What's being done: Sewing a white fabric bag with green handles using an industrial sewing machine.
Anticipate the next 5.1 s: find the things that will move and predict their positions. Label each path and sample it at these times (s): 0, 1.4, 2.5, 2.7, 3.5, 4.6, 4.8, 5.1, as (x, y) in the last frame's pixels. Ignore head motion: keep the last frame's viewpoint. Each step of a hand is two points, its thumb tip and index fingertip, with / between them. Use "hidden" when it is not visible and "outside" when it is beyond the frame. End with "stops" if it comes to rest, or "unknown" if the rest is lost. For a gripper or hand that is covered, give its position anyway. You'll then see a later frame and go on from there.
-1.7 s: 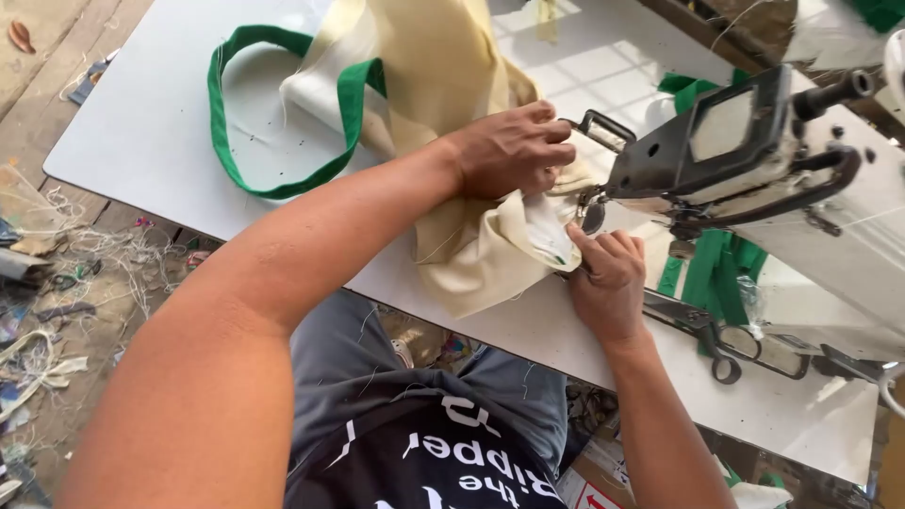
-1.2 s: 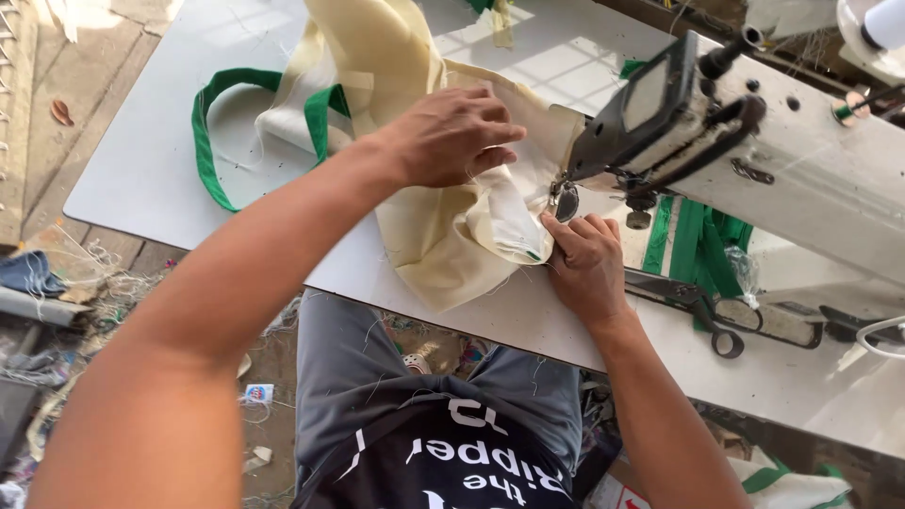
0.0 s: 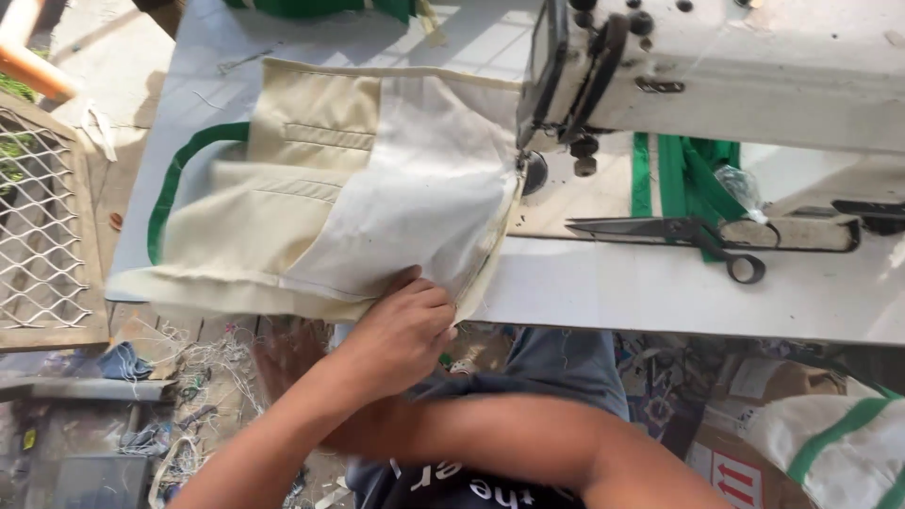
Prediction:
cream and white fabric bag with green handles: (353, 191) (339, 227) (340, 206) (341, 204) (357, 238) (360, 232) stops
left hand: (452, 329)/(431, 342) (444, 311)/(431, 313) (436, 317)/(424, 328) (432, 318)/(422, 329) (497, 292)/(503, 293) (502, 285)/(532, 257) (499, 288)/(521, 273) (492, 294)/(524, 288)
right hand: outside/(319, 505) (471, 271)/(463, 267) (472, 266)/(478, 262) (476, 270)/(480, 258) (526, 325)/(508, 318) (536, 335)/(510, 325) (528, 341)/(511, 325) (527, 343)/(510, 327)

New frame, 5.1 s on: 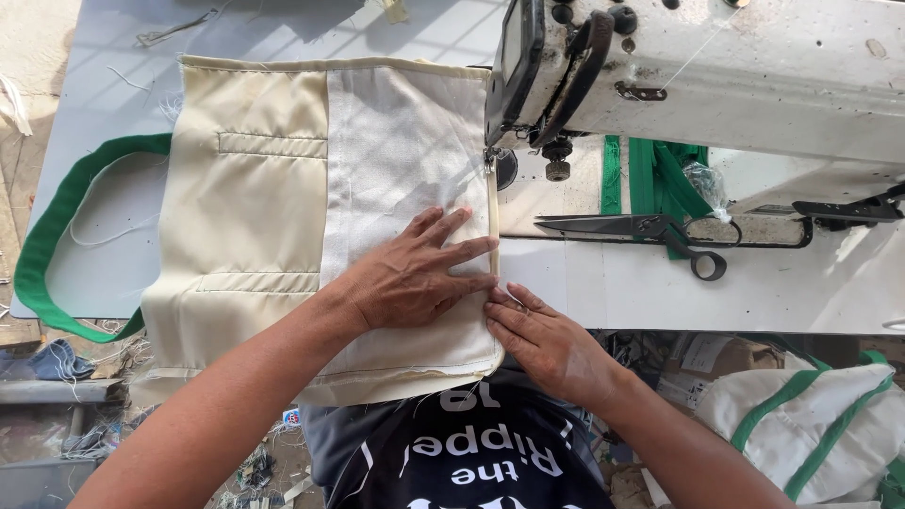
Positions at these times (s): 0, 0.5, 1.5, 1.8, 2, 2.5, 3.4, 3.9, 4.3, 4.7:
cream and white fabric bag with green handles: (322, 221) (326, 221) (315, 192) (321, 178) (321, 158) (321, 145) (321, 143) (326, 125) (333, 95) (322, 111)
left hand: (462, 289)/(496, 282) (466, 285)/(500, 274) (461, 258)/(491, 239) (465, 245)/(487, 232) (462, 228)/(487, 206) (471, 210)/(472, 207) (467, 225)/(478, 223) (461, 196)/(482, 199) (457, 166)/(472, 167) (463, 247)/(452, 219)
right hand: (498, 340)/(481, 324) (501, 340)/(485, 327) (495, 313)/(475, 296) (492, 306)/(478, 291) (489, 278)/(478, 261) (492, 257)/(477, 240) (487, 259)/(475, 242) (486, 218)/(481, 208) (490, 206)/(482, 194) (476, 232)/(466, 218)

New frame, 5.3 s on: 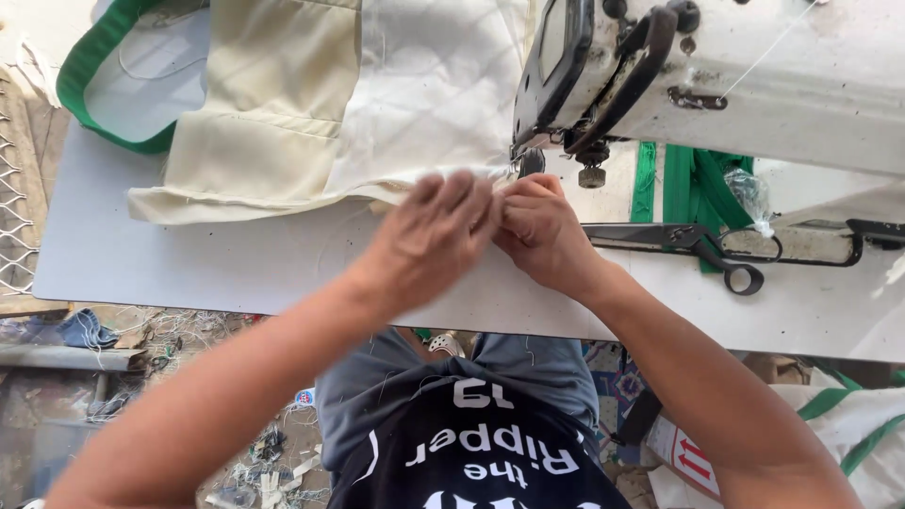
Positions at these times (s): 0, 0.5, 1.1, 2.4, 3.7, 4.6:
cream and white fabric bag with green handles: (346, 85) (338, 103) (340, 109) (342, 107) (342, 118) (337, 124)
left hand: (472, 231)/(493, 210) (486, 228)/(491, 194) (492, 225)/(488, 229) (496, 208)/(496, 206) (485, 228)/(486, 230) (483, 180)/(495, 184)
right hand: (482, 224)/(498, 234) (508, 205)/(495, 199) (507, 198)/(498, 194) (521, 220)/(519, 222) (518, 226)/(509, 225) (535, 202)/(507, 188)

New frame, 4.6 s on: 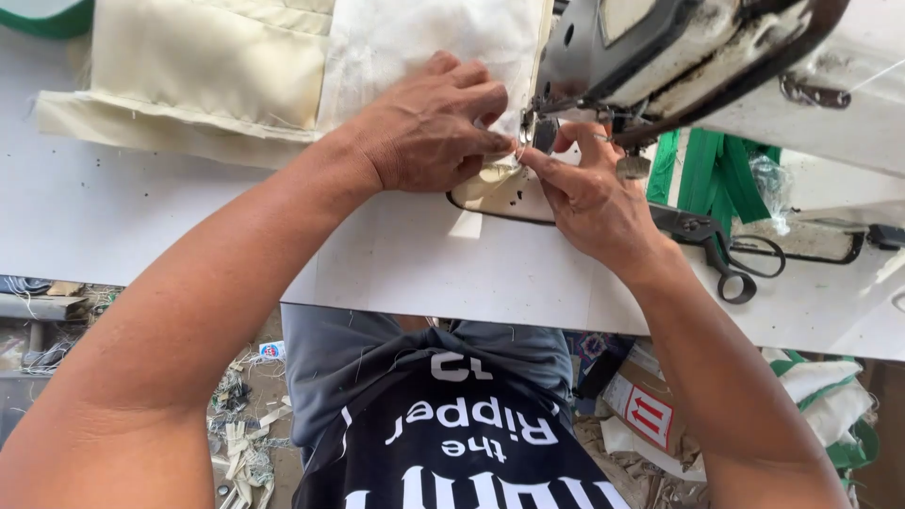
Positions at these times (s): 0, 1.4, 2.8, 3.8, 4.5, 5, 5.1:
cream and white fabric bag with green handles: (311, 59) (335, 26) (328, 12) (327, 28) (330, 29) (335, 30) (337, 27)
left hand: (491, 148)/(504, 153) (501, 168)/(483, 136) (492, 162)/(494, 144) (502, 139)/(499, 150) (499, 161)/(505, 150) (506, 143)/(502, 150) (507, 141)/(505, 149)
right hand: (545, 176)/(516, 157) (532, 136)/(530, 130) (520, 164)/(515, 156) (531, 163)/(519, 167) (533, 158)/(522, 162) (526, 154)/(524, 139) (528, 155)/(526, 142)

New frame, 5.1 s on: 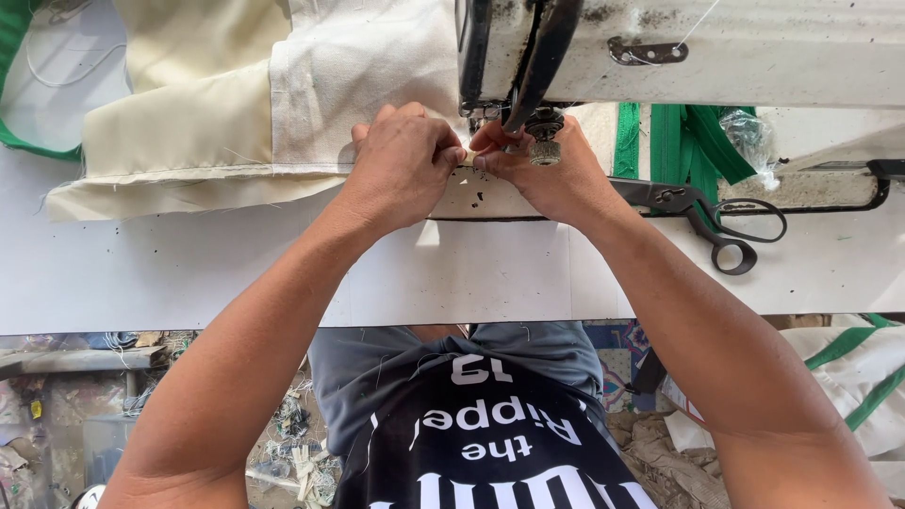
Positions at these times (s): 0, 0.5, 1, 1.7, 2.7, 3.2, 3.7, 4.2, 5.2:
cream and white fabric bag with green handles: (271, 85) (267, 77) (272, 66) (269, 62) (290, 35) (285, 47) (275, 76) (278, 105) (272, 128)
left hand: (454, 151)/(457, 159) (455, 150)/(452, 161) (459, 170)/(455, 171) (456, 169)/(454, 168) (469, 167)/(458, 170) (463, 171)/(462, 170) (459, 177)/(463, 175) (453, 178)/(459, 178) (452, 172)/(456, 170)
right hand: (473, 161)/(468, 149) (476, 156)/(471, 167) (479, 149)/(479, 150) (496, 176)/(483, 165) (514, 151)/(500, 138) (510, 182)/(494, 163) (487, 191)/(473, 170) (492, 188)/(469, 166) (473, 189)/(467, 153)

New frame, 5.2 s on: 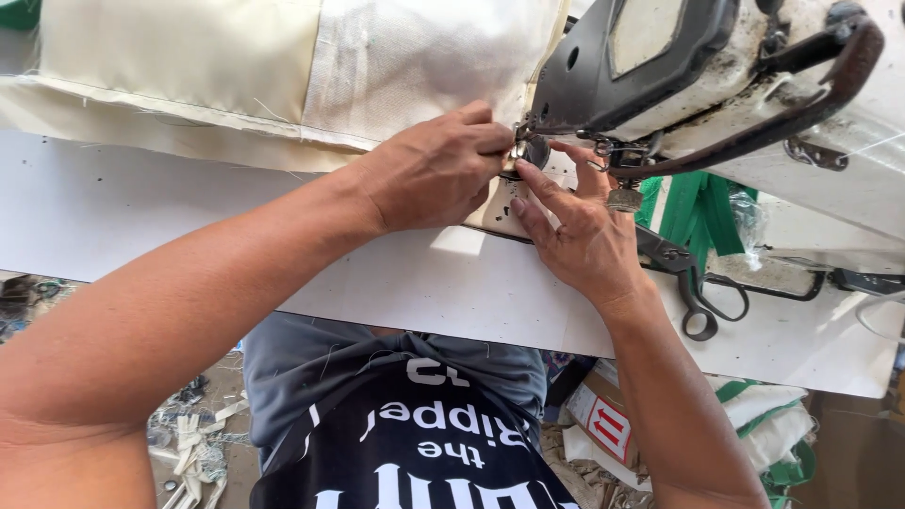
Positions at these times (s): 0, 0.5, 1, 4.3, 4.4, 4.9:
cream and white fabric bag with green handles: (304, 68) (304, 80) (306, 66) (313, 105) (257, 141) (197, 142)
left hand: (491, 176)/(491, 175) (489, 164)/(501, 167) (490, 154)/(497, 161) (376, 103)/(358, 30) (313, 166)/(244, 88) (365, 344)/(382, 331)
right hand: (512, 201)/(514, 162) (468, 236)/(520, 158) (542, 271)/(592, 197) (864, 394)/(883, 355) (796, 349)/(785, 344) (460, 333)/(457, 307)

